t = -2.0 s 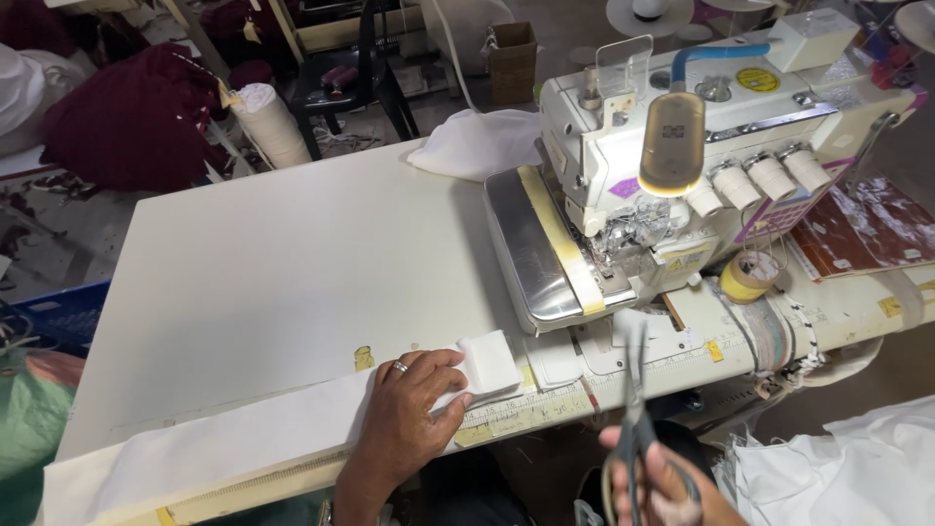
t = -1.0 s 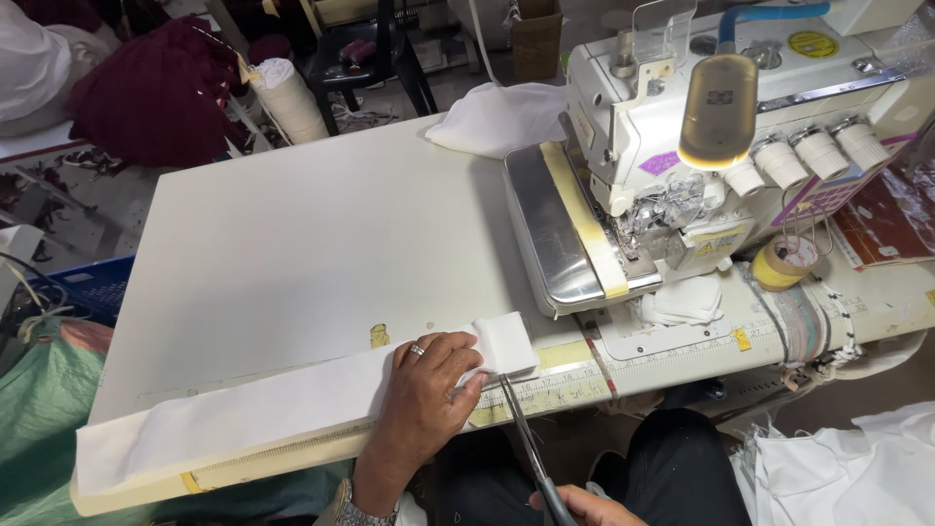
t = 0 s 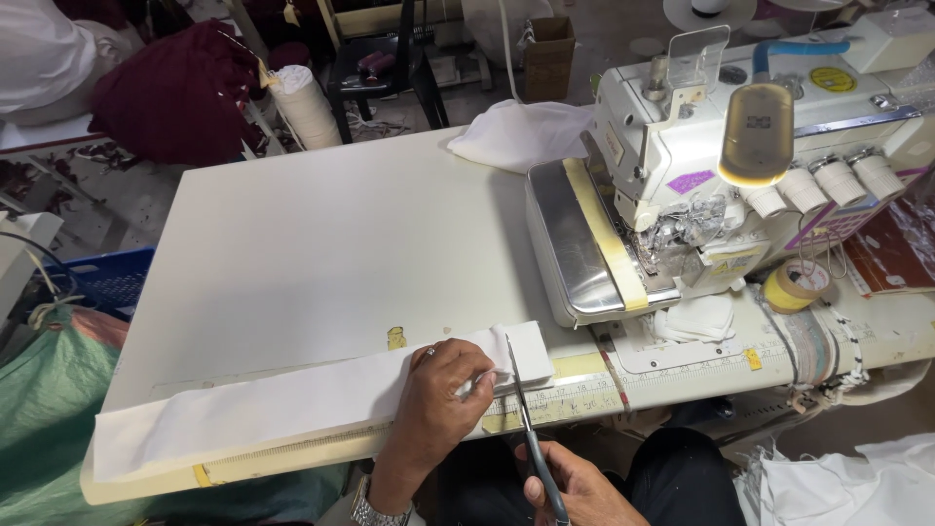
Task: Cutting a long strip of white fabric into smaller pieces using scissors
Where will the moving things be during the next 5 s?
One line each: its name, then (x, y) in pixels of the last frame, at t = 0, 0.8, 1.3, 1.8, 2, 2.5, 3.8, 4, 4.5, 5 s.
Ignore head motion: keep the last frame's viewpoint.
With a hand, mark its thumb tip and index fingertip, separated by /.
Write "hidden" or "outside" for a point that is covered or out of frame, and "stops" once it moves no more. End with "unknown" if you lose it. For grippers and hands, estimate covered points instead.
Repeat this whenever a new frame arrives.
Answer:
large dark-handled scissors: (532, 438) (534, 436) (535, 435) (536, 428) (528, 412) (530, 406) (521, 381) (537, 393) (544, 425) (550, 453)
left hand: (492, 378)/(492, 373) (503, 385)/(502, 375) (499, 403)/(503, 379) (496, 386)/(502, 380) stops
right hand: (521, 475)/(513, 459) (529, 480)/(516, 460) (527, 477)/(519, 462) (528, 467)/(521, 454) (517, 453)/(518, 447) (519, 442)/(529, 446) (517, 407)/(531, 431) (538, 434)/(515, 420) unknown

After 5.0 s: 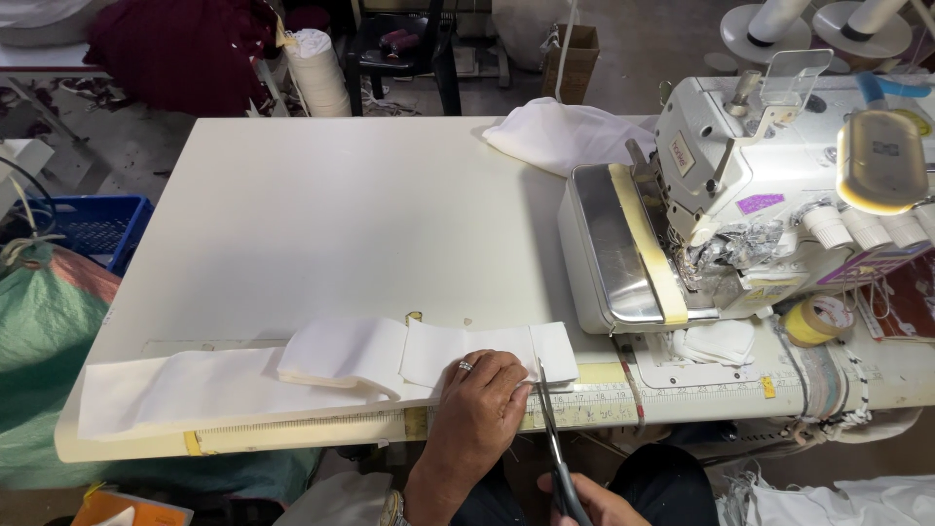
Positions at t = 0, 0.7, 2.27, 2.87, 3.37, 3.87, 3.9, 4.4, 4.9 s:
large dark-handled scissors: (558, 456) (548, 428) (543, 383) (624, 402) (684, 417) (580, 461) (572, 464) (604, 451) (620, 448)
left hand: (524, 385)/(528, 375) (522, 384)/(526, 378) (520, 385)/(528, 380) (522, 385)/(529, 383) (526, 389)/(530, 380) (524, 387)/(527, 381) (524, 386)/(527, 381) (525, 384)/(530, 378) (563, 368)/(562, 342)
right hand: (551, 513)/(539, 477) (539, 470)/(528, 453) (531, 402)/(526, 421) unknown

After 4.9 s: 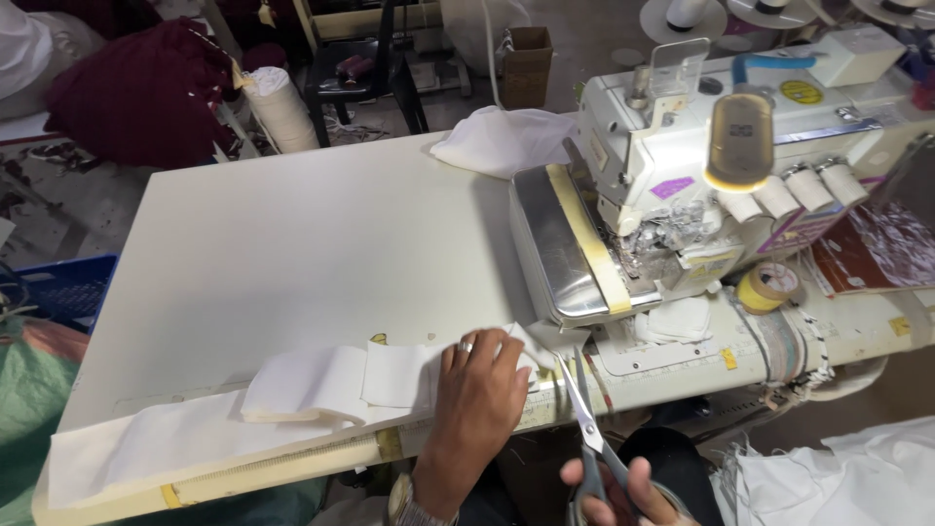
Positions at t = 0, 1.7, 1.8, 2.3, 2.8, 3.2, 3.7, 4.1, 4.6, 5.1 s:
large dark-handled scissors: (595, 441) hidden (534, 477) (515, 443) (517, 441) (517, 437) (519, 438) (515, 425) (515, 409) (516, 393)
left hand: (524, 371)/(520, 346) (482, 398)/(478, 385) (479, 395)/(479, 387) (476, 392)/(480, 392) (469, 391)/(473, 392) (341, 407)/(341, 402) (484, 401)/(487, 384) (480, 397)/(484, 391) stops

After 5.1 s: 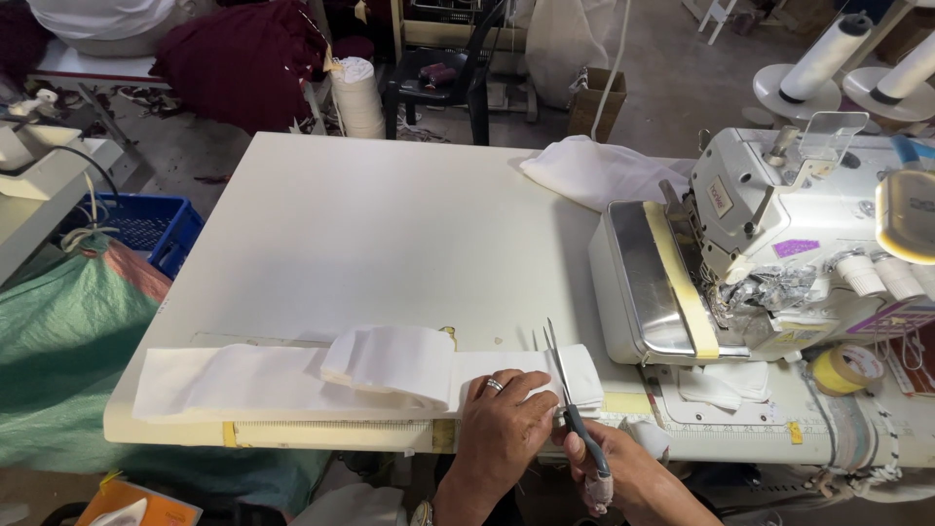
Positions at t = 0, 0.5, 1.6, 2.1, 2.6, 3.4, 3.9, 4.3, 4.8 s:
large dark-handled scissors: (573, 412) (573, 399) (787, 468) (576, 497) (573, 480) (568, 449) (573, 451) (574, 453) (574, 438)
left hand: (549, 410)/(553, 405) (545, 411)/(552, 407) (552, 411)/(556, 390) (548, 405)/(553, 401) (549, 403)/(552, 400) (549, 404)/(553, 400) (535, 396)/(539, 390) (449, 423)/(438, 451) (552, 407)/(558, 400)
right hand: (566, 434)/(559, 446) (568, 413)/(575, 449) (762, 508)/(753, 484) outside unknown

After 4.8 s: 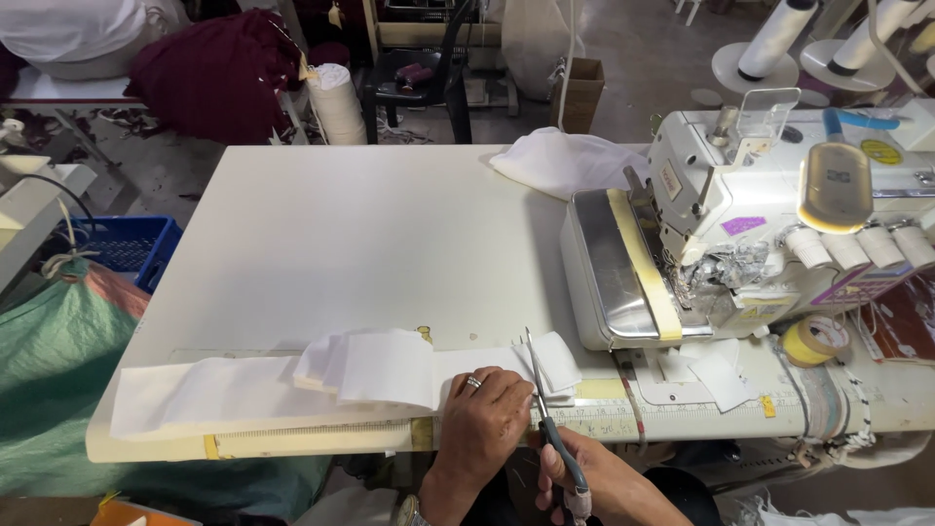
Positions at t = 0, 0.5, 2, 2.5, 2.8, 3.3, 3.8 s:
large dark-handled scissors: (548, 424) (548, 410) hidden (680, 438) (633, 445) (547, 459) (547, 447)
left hand: (524, 395)/(528, 388) (520, 394)/(528, 393) (509, 390)/(512, 377) (521, 400)/(522, 388) stops
right hand: (539, 447)/(537, 466) (540, 428)/(547, 455) unknown

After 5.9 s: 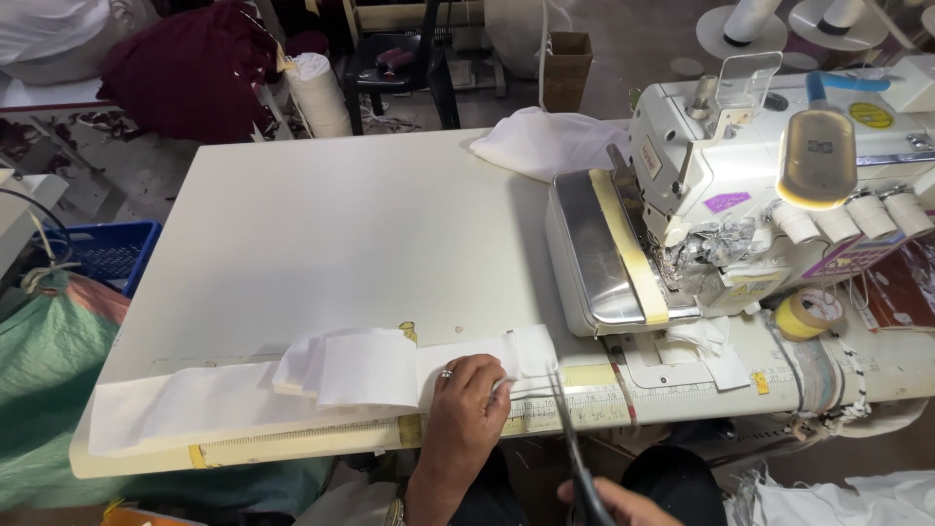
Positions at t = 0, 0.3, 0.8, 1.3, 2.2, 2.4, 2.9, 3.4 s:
large dark-handled scissors: hidden hidden (536, 428) (537, 431) (536, 408) (541, 410) (541, 403) (540, 401)
left hand: (506, 386)/(505, 379) (502, 382)/(501, 374) (506, 391)/(508, 377) (504, 349)/(503, 326) (506, 347)/(503, 344) (507, 346)/(506, 344) stops

